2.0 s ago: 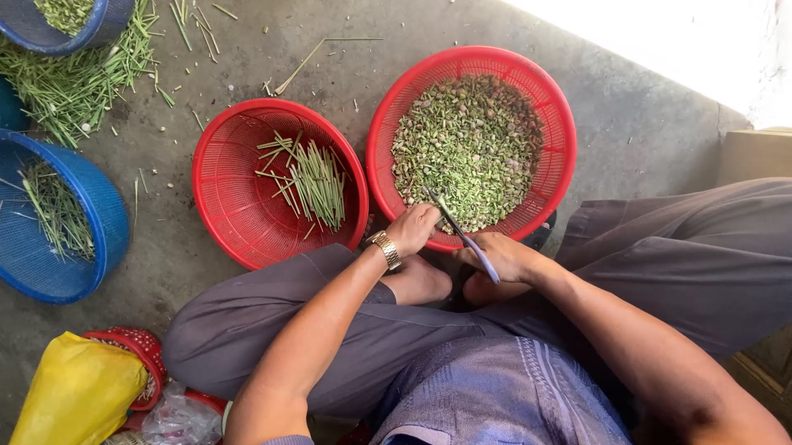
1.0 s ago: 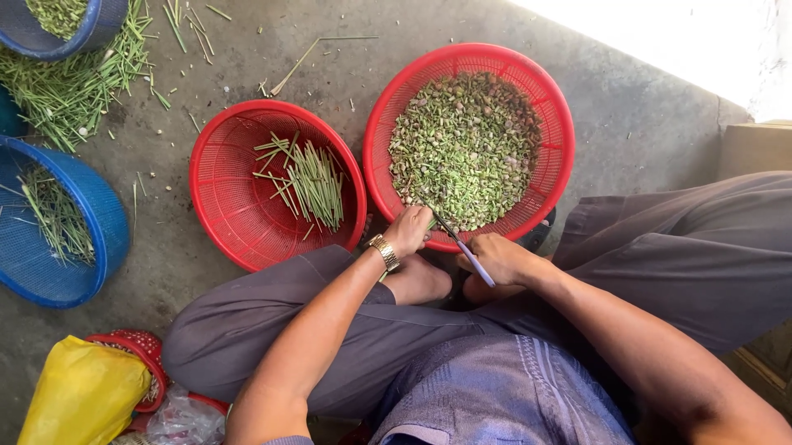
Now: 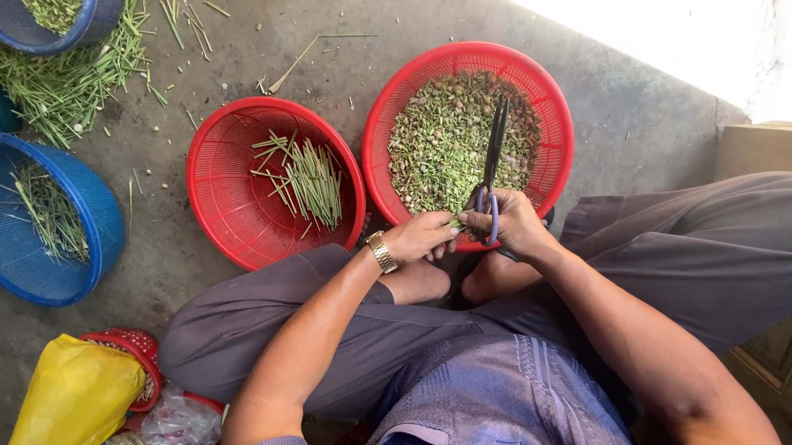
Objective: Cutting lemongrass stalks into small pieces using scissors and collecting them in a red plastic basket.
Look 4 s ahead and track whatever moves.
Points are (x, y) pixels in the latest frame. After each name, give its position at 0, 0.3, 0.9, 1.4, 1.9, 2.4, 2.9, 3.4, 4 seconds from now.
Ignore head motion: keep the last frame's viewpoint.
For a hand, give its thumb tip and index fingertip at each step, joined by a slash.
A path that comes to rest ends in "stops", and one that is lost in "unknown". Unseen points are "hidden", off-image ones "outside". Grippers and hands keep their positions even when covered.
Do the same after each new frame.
purple-handled scissors: (490, 179) (487, 176) (464, 230) (459, 223) (460, 235) (455, 233) (459, 243) (458, 243) (467, 195)
bunch of lemongrass stalks: (457, 224) (449, 203) (429, 203) (420, 194) (431, 208) (421, 202) (433, 217) (430, 219) hidden
left hand: (453, 231)/(454, 240) (445, 212)/(438, 226) (435, 208)/(431, 226) (421, 201)/(421, 215) (437, 210)/(432, 229) (426, 202)/(427, 217) (442, 226)/(437, 235) (436, 223)/(431, 232) (443, 237)/(443, 236)
right hand: (462, 220)/(471, 215) (463, 206)/(470, 212) (452, 250)/(472, 258) (450, 242)/(469, 257) (455, 254)/(465, 263) (447, 253)/(472, 265) (440, 256)/(468, 262) (452, 262)/(473, 271) (457, 239)/(467, 237)

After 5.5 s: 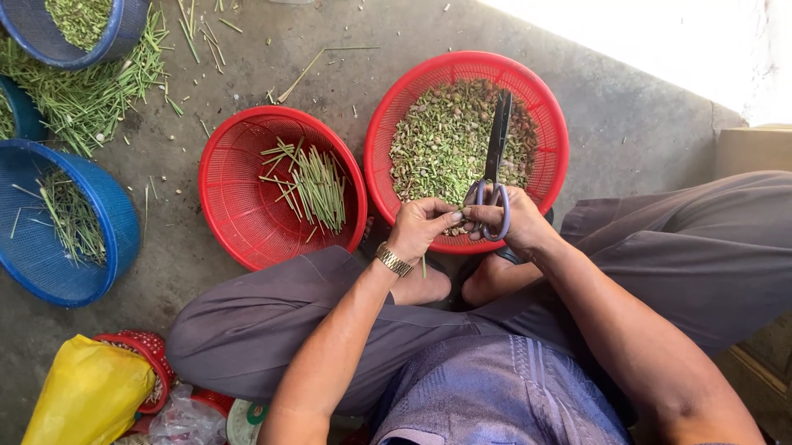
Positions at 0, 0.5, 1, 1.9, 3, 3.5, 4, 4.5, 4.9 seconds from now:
purple-handled scissors: (493, 176) (490, 180) (467, 226) (463, 226) (465, 229) (464, 221) stops
bunch of lemongrass stalks: (448, 224) (424, 220) (420, 219) (424, 221) (419, 218) (420, 221) (417, 220) (418, 210) (427, 195)
left hand: (461, 217)/(458, 209) (434, 183)/(431, 184) (443, 191)/(439, 190) (436, 188)/(433, 188) (428, 185)/(428, 180) (439, 200)/(439, 190) (439, 197)/(438, 188) (434, 191)/(435, 183) (435, 196)/(435, 189)
right hand: (465, 213)/(471, 209) (464, 206)/(470, 219) (457, 238)/(475, 249) (454, 239)/(470, 252) (460, 237)/(469, 255) (454, 243)/(470, 261) (457, 238)/(469, 254) (463, 228)/(471, 256) (458, 238)/(476, 261)

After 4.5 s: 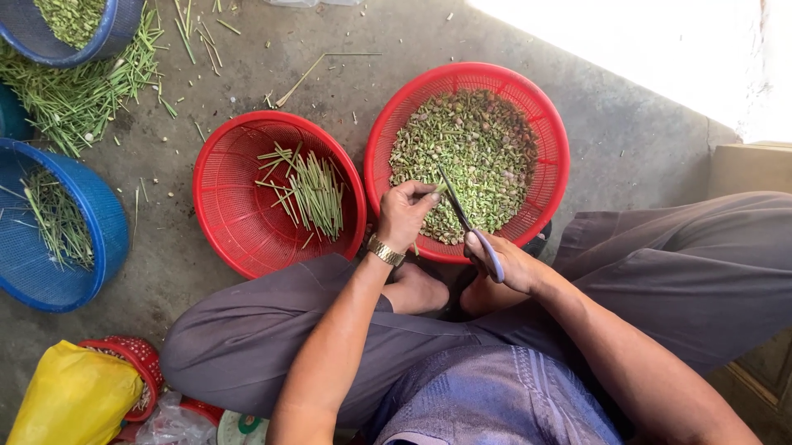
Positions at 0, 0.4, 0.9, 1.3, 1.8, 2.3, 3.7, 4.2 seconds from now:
purple-handled scissors: (469, 227) (469, 228) (470, 227) (470, 227) (468, 230) (467, 233) (497, 206) (476, 219)
bunch of lemongrass stalks: (421, 216) (430, 201) (433, 200) (432, 191) (435, 198) (434, 190) hidden hidden
short lemongrass piece: hidden hidden hidden hidden hidden hidden (456, 126) (443, 167)
left hand: (437, 197)/(438, 189) (438, 202)/(438, 196) (442, 204)/(442, 196) (432, 197)/(431, 189) (443, 202)/(440, 196) (437, 194)/(434, 188) (448, 143)/(450, 146) (443, 175)/(447, 173)
right hand: (466, 236)/(473, 263) (461, 245)/(478, 269) (461, 240)/(472, 262) (462, 239)/(474, 265) (459, 246)/(477, 269) (458, 240)/(468, 259) (476, 216)/(485, 242) (466, 230)/(479, 251)

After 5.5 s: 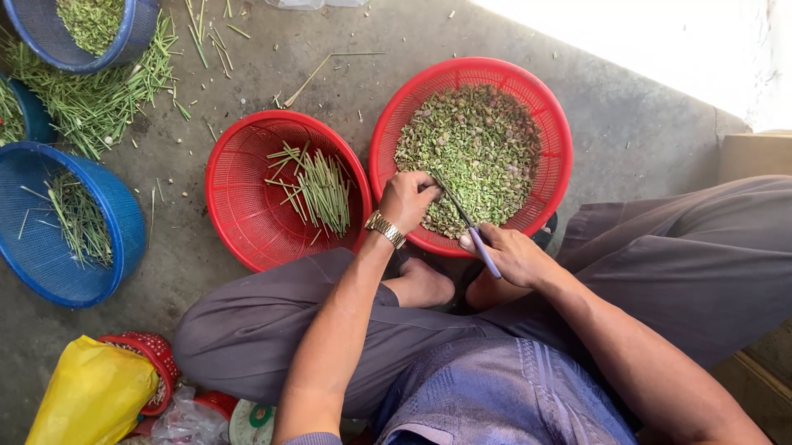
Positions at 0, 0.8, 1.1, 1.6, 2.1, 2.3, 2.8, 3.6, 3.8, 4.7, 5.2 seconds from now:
purple-handled scissors: (470, 226) (473, 226) (473, 223) (470, 224) (476, 204) (482, 202) (496, 193) (488, 196) (486, 200) (489, 199) (481, 202)
short lemongrass piece: (434, 183) (436, 183) (439, 184) (437, 184) (445, 227) (448, 229) hidden hidden hidden hidden hidden
bunch of lemongrass stalks: hidden hidden hidden hidden hidden hidden hidden (321, 189) (321, 189) (327, 179) (308, 177)
left hand: (435, 192)/(439, 190) (437, 191)/(439, 190) (439, 191)/(440, 188) (437, 191)/(439, 190) (418, 155)/(431, 169) (421, 160)/(433, 173) (427, 202)/(431, 210) (329, 201)/(306, 203) (323, 201)/(309, 203) (345, 191)/(334, 188) (319, 172)/(316, 179)
right hand: (457, 243)/(481, 253) (462, 238)/(482, 254) (462, 237)/(484, 258) (457, 242)/(482, 259) (461, 242)/(465, 238) (463, 243)/(467, 237) (466, 224)/(473, 226) (458, 229)/(469, 237) (457, 228)/(468, 237) (462, 229)/(472, 237) (461, 236)/(470, 239)

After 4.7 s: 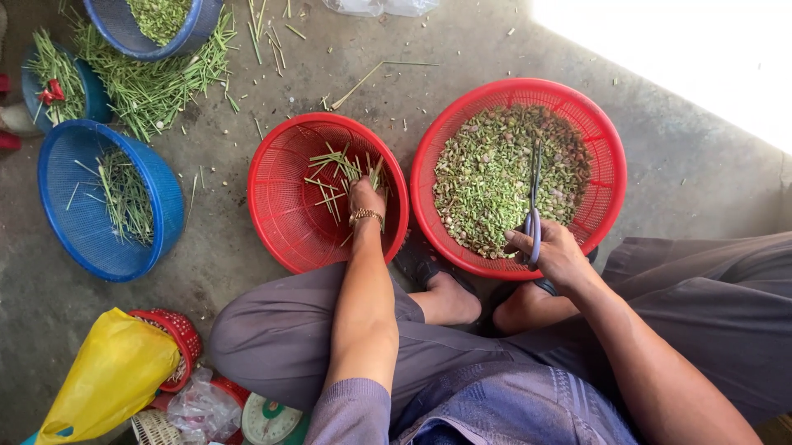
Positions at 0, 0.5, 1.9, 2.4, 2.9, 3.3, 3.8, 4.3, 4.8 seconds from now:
purple-handled scissors: (533, 208) (526, 210) (557, 195) (527, 221) (524, 235) (520, 242) (513, 243) (506, 248) (524, 206)
bunch of lemongrass stalks: (365, 176) (351, 170) (487, 208) (470, 205) (471, 201) (480, 220) (470, 201) (479, 223) (504, 230)
left hand: (381, 189)/(370, 185) (362, 166)/(358, 173) (490, 213)/(492, 213) (488, 193)/(487, 204) (492, 195)/(487, 201) (491, 229)/(490, 214) (476, 213)/(476, 212) (482, 238)/(475, 239) (517, 270)/(513, 201)
right hand: (503, 234)/(511, 244) (501, 241)/(509, 245) (523, 218)/(530, 229) (517, 239)/(536, 257) (516, 247)/(527, 258) (502, 257)/(516, 272) (502, 255)/(514, 268) (500, 268)/(517, 283) (498, 238)/(510, 233)

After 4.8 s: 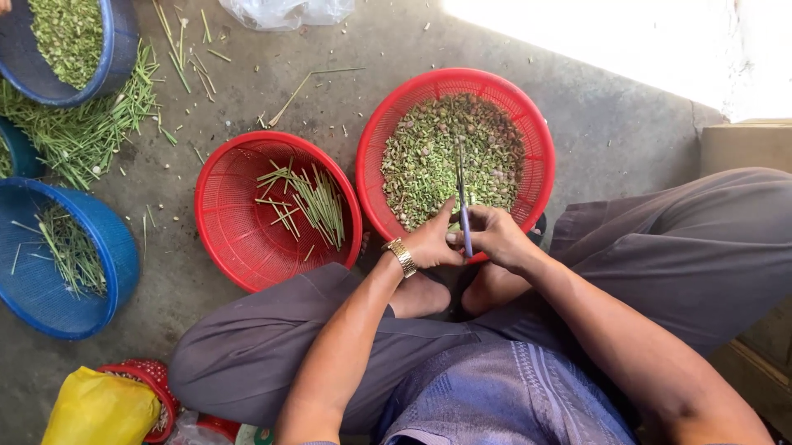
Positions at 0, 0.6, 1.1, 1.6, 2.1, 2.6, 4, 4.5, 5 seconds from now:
purple-handled scissors: (463, 201) (476, 193) (488, 186) (465, 219) (462, 229) (458, 226) (456, 232) (455, 229) (457, 239)
bunch of lemongrass stalks: (450, 227) (453, 234) (455, 230) (422, 186) (429, 204) (424, 198) (433, 214) (420, 200) (429, 216)
left hand: (469, 264)/(456, 197) (480, 257)/(458, 190) (454, 236)/(452, 231) (420, 191)/(424, 176) (434, 206)/(439, 203) (421, 200)/(426, 206) (439, 227)/(433, 222) (425, 211)/(419, 215) (431, 232)/(426, 233)
right hand: (443, 237)/(455, 230) (456, 235)/(460, 227) (461, 223)/(466, 216) (463, 231)/(472, 249) (447, 252)/(471, 263) (448, 246)/(466, 261) (439, 253)/(464, 263) (448, 237)/(464, 261) (454, 261)/(471, 271)

